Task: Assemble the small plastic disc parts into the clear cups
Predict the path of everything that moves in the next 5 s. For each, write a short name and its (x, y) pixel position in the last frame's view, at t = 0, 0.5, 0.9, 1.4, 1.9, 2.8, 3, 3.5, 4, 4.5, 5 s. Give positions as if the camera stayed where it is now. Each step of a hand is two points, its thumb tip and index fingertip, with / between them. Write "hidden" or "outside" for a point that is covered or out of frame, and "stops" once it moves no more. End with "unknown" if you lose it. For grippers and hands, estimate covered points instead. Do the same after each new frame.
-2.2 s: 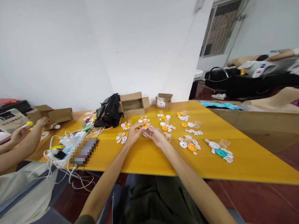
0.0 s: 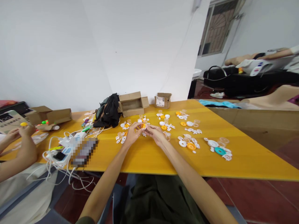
left hand: (145, 128)/(145, 125) (145, 129)/(146, 124) (146, 129)/(145, 124) (144, 128)/(143, 123) (143, 127)/(142, 123) stops

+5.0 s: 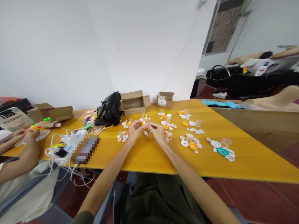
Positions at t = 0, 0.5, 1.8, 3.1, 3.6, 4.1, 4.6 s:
orange and white plastic disc assembly: (143, 124) (145, 125) (146, 126) (150, 125) (153, 124) (148, 126) (148, 127)
small white plastic cap: (146, 133) (146, 133) (146, 133) (146, 133) (145, 133) (144, 127) (144, 128)
left hand: (147, 126)/(142, 123) (150, 128)/(146, 124) (149, 130)/(148, 123) (147, 130)/(147, 122) (147, 135)/(147, 134) (147, 128)/(147, 127) (148, 129)/(148, 128)
right hand: (144, 124)/(143, 125) (145, 124)/(146, 126) (146, 122)/(147, 126) (149, 120)/(148, 125) (151, 118)/(151, 124) (145, 121)/(147, 128) (145, 123)/(146, 131)

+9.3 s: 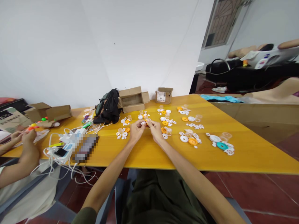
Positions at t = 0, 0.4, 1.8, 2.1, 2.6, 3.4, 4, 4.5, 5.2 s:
clear plastic cup: hidden hidden (137, 128) (137, 124) (138, 123) (141, 122) stops
left hand: (146, 124)/(147, 124) (146, 125)/(146, 119) (139, 129)/(140, 126) (140, 124)/(139, 123) (142, 122)/(140, 120) (145, 124)/(143, 115) (147, 129)/(145, 118) (143, 122)/(144, 120) (144, 123)/(145, 120)
right hand: (146, 119)/(143, 126) (145, 119)/(143, 122) (149, 114)/(151, 122) (148, 118)/(149, 119) (141, 124)/(142, 121) (141, 124)/(143, 123) (142, 124)/(142, 120) (143, 123)/(142, 121) (144, 121)/(146, 129)

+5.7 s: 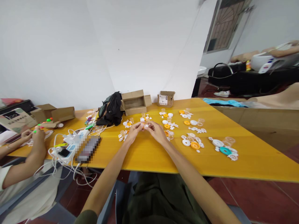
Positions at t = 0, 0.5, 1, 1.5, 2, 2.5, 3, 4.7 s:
left hand: (145, 125)/(146, 122) (145, 125)/(147, 123) (145, 124)/(147, 123) (145, 124)/(147, 123) (145, 124)/(147, 122) (146, 125)/(147, 123) (146, 125)/(147, 123) (156, 136)/(156, 134)
right hand: (144, 128)/(143, 125) (144, 127)/(143, 127) (143, 127)/(144, 126) (144, 127)/(144, 128) (144, 127)/(145, 127) (145, 127)/(144, 124) (145, 127)/(145, 122) (203, 116)/(206, 113)

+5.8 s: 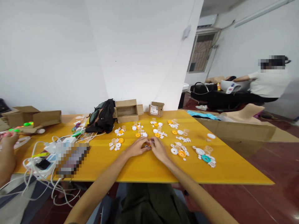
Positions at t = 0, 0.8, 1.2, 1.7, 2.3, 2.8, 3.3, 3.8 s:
left hand: (149, 148)/(150, 147) (145, 147)/(144, 143) (143, 146)/(145, 141) (143, 147)/(144, 145) (139, 147)/(143, 142) (138, 146)/(142, 146) (135, 145)/(139, 143) (133, 141)/(139, 138)
right hand: (149, 142)/(148, 142) (144, 140)/(143, 141) (146, 137)/(145, 140) (147, 136)/(147, 138) (146, 136)/(147, 138) (148, 139)/(146, 139) (150, 139)/(148, 139) (151, 142)/(146, 140)

